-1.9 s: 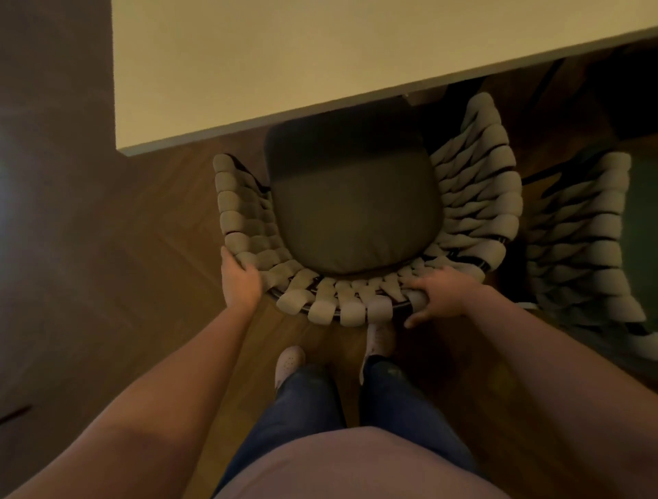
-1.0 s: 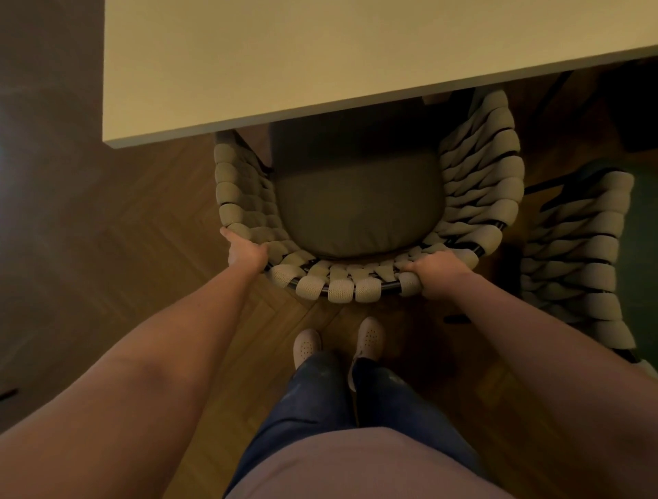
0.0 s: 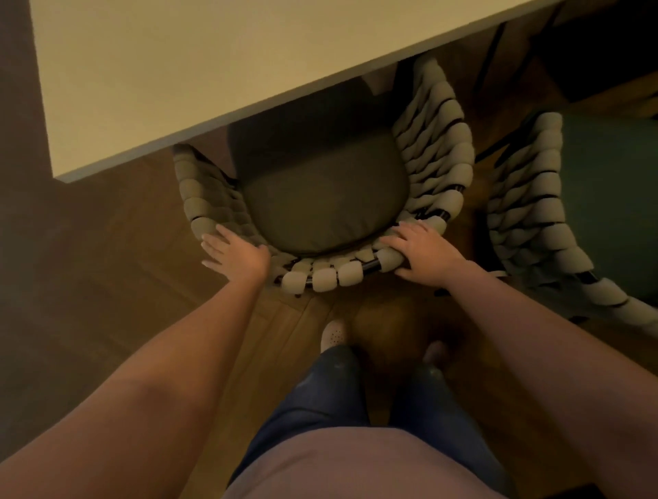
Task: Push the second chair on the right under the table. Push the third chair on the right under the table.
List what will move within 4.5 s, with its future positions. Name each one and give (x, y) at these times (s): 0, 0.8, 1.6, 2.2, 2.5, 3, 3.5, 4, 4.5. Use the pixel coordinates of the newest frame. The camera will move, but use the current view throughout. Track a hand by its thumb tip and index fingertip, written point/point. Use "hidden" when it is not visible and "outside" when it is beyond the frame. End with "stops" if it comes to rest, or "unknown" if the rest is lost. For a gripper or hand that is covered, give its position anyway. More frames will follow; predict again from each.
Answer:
woven chair with green seat: (591, 211) (591, 211) (583, 228) (565, 199) (549, 181) (556, 180) (554, 170) (530, 152) (517, 122)
left hand: (259, 244)/(214, 226) (640, 326)/(634, 281) (623, 310)/(617, 286) (646, 289)/(634, 281) (623, 267)/(619, 250) (648, 256)/(635, 244) outside/(649, 230) (605, 222)/(598, 210) (574, 173)/(569, 159)
right hand: (394, 269)/(380, 236) outside outside outside outside outside outside outside outside

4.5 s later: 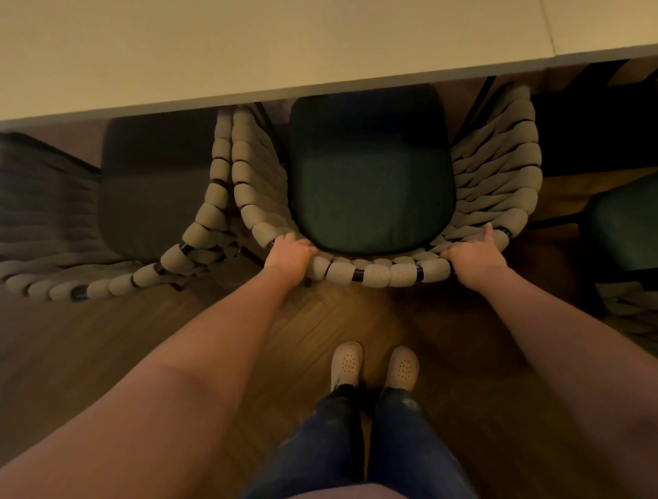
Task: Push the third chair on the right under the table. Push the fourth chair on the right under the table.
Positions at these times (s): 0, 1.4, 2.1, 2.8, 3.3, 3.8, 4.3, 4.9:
woven chair with green seat: (376, 190) (383, 177) stops
woven chair with green seat: (627, 252) (627, 252) (627, 252) outside outside outside (622, 227) (629, 229)
left hand: (304, 263)/(317, 247) (505, 335)/(539, 289) outside outside outside outside outside outside/(623, 290)
right hand: (457, 272)/(440, 258) (643, 339)/outside outside outside outside outside outside outside

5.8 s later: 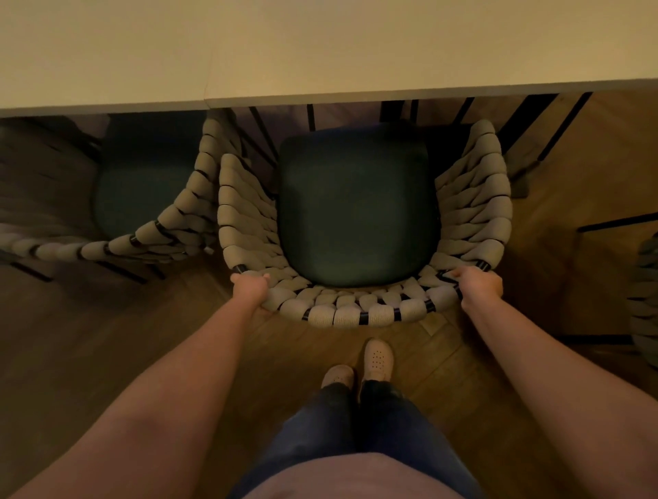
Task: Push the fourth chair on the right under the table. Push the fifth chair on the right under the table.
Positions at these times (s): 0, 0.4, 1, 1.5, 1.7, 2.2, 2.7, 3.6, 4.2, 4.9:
woven chair with green seat: (351, 219) (353, 207) (352, 195) (349, 195) (348, 195) (339, 184) stops
woven chair with green seat: (645, 298) (645, 298) (645, 298) (645, 298) (645, 298) (645, 298) (645, 298) outside outside (656, 272)

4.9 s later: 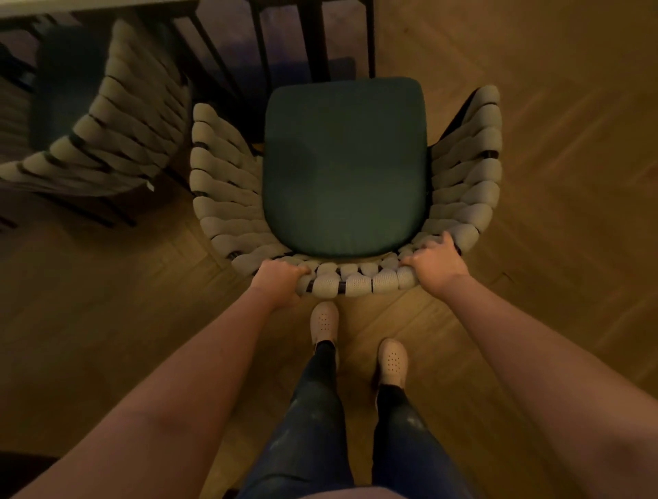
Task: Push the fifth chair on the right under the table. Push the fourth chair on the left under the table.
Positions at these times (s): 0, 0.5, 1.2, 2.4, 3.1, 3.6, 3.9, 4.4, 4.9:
woven chair with green seat: (347, 188) (310, 157) (301, 148) (283, 85) (276, 77) (287, 76) stops
left hand: (301, 289)/(312, 265) (274, 259)/(287, 240) (247, 235)/(267, 219) (233, 163)/(247, 149) (280, 162)/(276, 137) (430, 81)/(431, 52) (515, 33)/(509, 7) outside outside
right hand: (419, 265)/(403, 262) (387, 230)/(371, 226) (374, 225)/(360, 221) (342, 142)/(332, 135) (348, 140)/(329, 111) (482, 92)/(485, 45) (582, 43)/outside outside outside

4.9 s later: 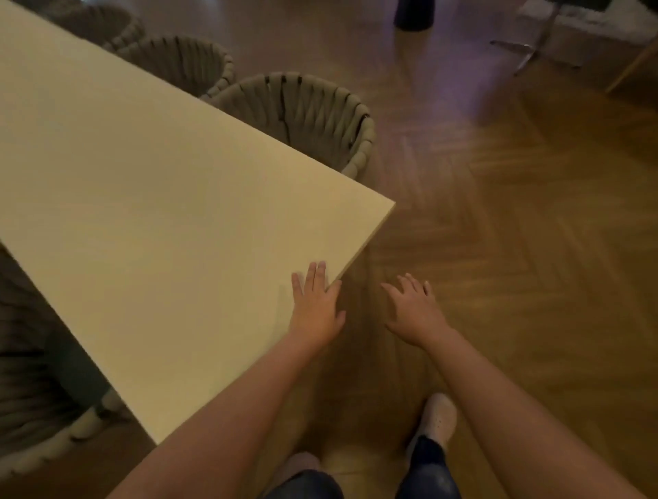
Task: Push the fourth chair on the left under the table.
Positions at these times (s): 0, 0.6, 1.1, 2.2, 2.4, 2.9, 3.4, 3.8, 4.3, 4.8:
woven chair with dark gray seat: (303, 121) (303, 121) (303, 121) (299, 143) (298, 141) (300, 141) (332, 137) (342, 138) (329, 152) (317, 169)
left hand: (344, 307)/(338, 275) (384, 201)/(359, 189) (376, 138)/(354, 137) (353, 101)/(348, 116) (345, 108)/(338, 119) (351, 104)/(343, 113) (386, 99)/(377, 107) (397, 97)/(387, 107) (387, 106)/(377, 115) (373, 117)/(364, 123)
right hand: (383, 316)/(382, 277) (396, 198)/(375, 174) (377, 128)/(352, 118) (311, 85)/(306, 99) (304, 81)/(304, 96) (310, 87)/(310, 97) (341, 83)/(340, 92) (353, 79)/(352, 89) (341, 90)/(342, 99) (327, 103)/(328, 113)

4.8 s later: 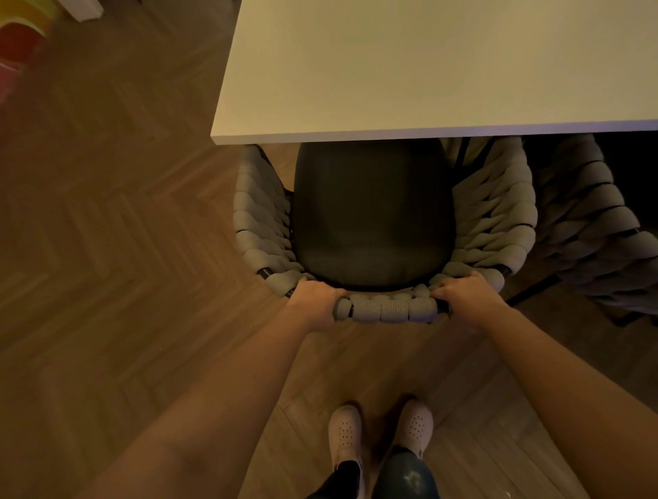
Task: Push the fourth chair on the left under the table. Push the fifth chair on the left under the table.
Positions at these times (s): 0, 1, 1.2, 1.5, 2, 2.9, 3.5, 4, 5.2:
woven chair with dark gray seat: (607, 221) (607, 221) (607, 221) (607, 221) (607, 221) (607, 221) outside outside outside
left hand: (340, 309)/(349, 295) (343, 314)/(346, 298) (343, 313)/(347, 298) (341, 313)/(345, 297) (420, 335)/(413, 278) outside outside outside outside
right hand: (440, 307)/(427, 299) (443, 305)/(428, 298) (443, 304)/(428, 297) (444, 302)/(428, 292) (486, 323)/(491, 268) outside outside outside outside

